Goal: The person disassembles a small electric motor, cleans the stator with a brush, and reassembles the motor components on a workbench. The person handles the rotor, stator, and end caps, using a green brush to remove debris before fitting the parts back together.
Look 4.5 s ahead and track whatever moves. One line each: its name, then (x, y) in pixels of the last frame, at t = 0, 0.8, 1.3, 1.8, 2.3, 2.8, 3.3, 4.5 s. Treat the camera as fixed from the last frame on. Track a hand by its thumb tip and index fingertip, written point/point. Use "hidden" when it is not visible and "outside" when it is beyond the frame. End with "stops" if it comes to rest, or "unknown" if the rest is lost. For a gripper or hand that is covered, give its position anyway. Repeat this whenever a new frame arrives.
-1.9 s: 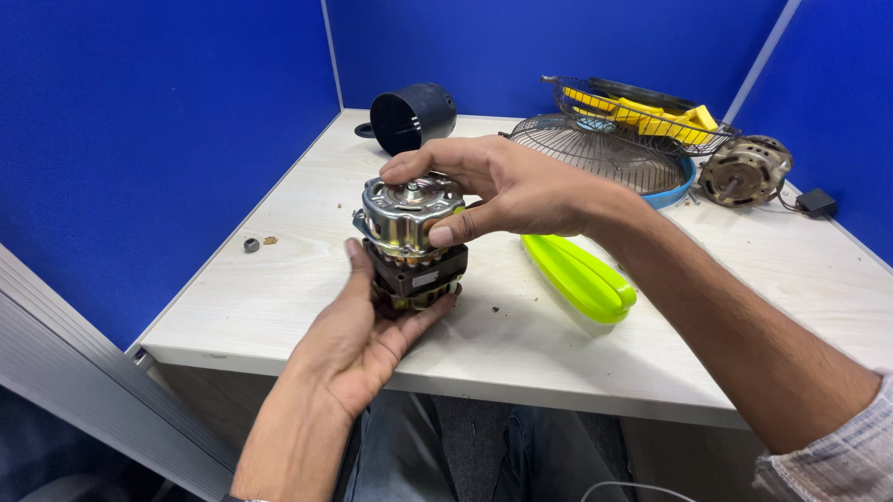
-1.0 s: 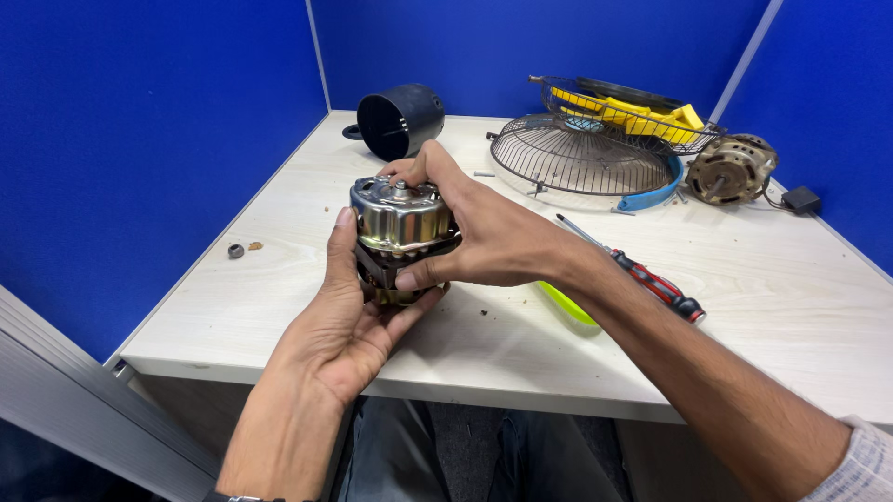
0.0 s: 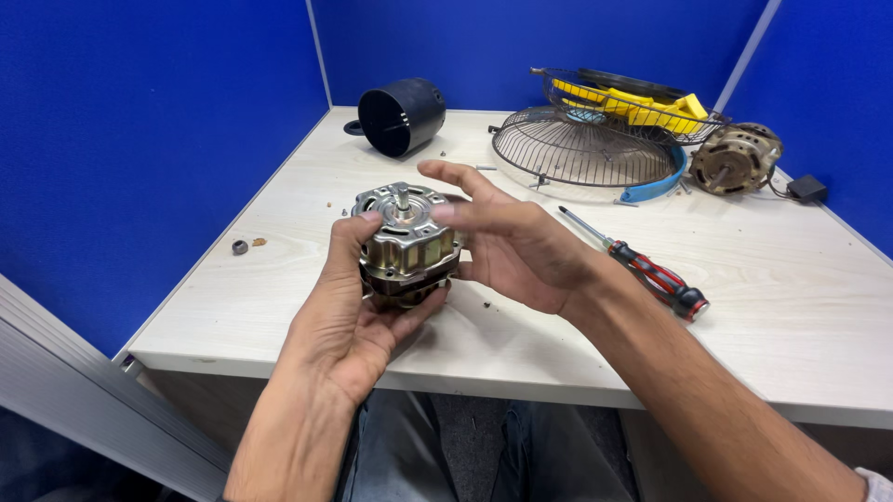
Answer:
small metal electric motor: (406, 244) (429, 231) (448, 251) (436, 246) (422, 231) (425, 227) (467, 212) (419, 206)
left hand: (372, 214)/(391, 256) (438, 252)/(421, 229) (454, 317)/(442, 189) (445, 313)/(392, 203) (438, 253)/(386, 196) (488, 246)/(386, 184) (559, 240)/(428, 165) (397, 201)/(408, 220)
right hand: (437, 227)/(417, 177) (485, 249)/(450, 199) (474, 295)/(443, 177) (487, 304)/(447, 140) (473, 222)/(423, 160) (525, 210)/(443, 161) (579, 175)/(475, 170) (468, 180)/(429, 194)

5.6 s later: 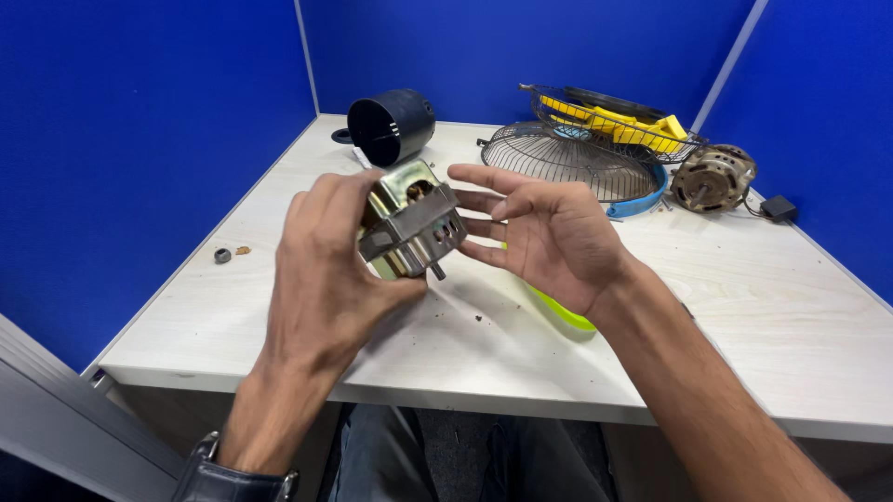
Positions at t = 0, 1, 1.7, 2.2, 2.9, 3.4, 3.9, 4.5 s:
small metal electric motor: (410, 219) (431, 260) (376, 194) (399, 191) (402, 192) (395, 195) (399, 191) (398, 184)
left hand: (426, 279)/(384, 180) (410, 308)/(422, 220) (410, 240)/(342, 171) (421, 247)/(364, 160) (424, 250)/(368, 164) (422, 237)/(373, 180) (419, 242)/(375, 179) (426, 234)/(378, 167)
right hand: (495, 209)/(444, 177) (418, 190)/(409, 198) (431, 222)/(428, 257) (443, 235)/(444, 256) (451, 230)/(444, 265) (446, 223)/(441, 263) (446, 222)/(441, 265) (451, 222)/(440, 244)

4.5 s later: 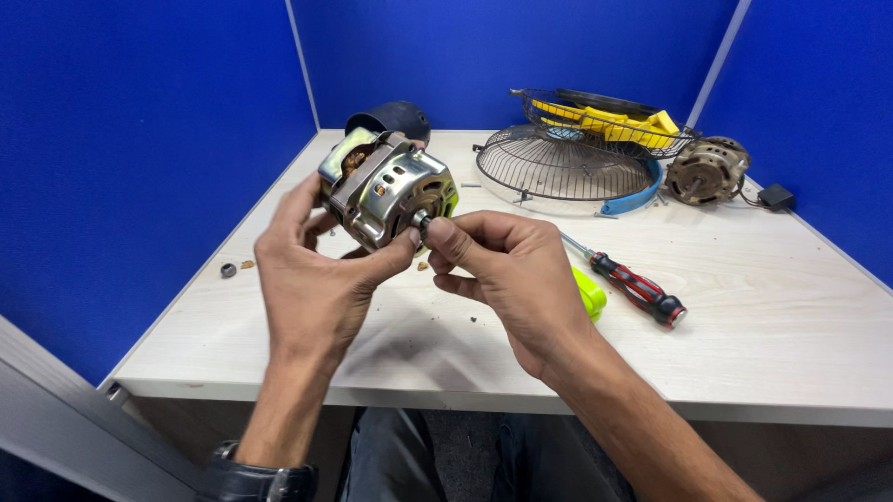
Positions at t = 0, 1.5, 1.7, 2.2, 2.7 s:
small metal electric motor: (385, 190) (423, 202) (426, 205) (421, 230) (425, 250)
left hand: (416, 236)/(366, 174) (418, 226)/(414, 195) (434, 224)/(411, 175) (423, 221)/(424, 209) (413, 236)/(429, 230)
right hand: (440, 223)/(430, 245) (455, 192)/(423, 181) (462, 215)/(434, 181) (460, 240)/(434, 207) (445, 238)/(431, 239)

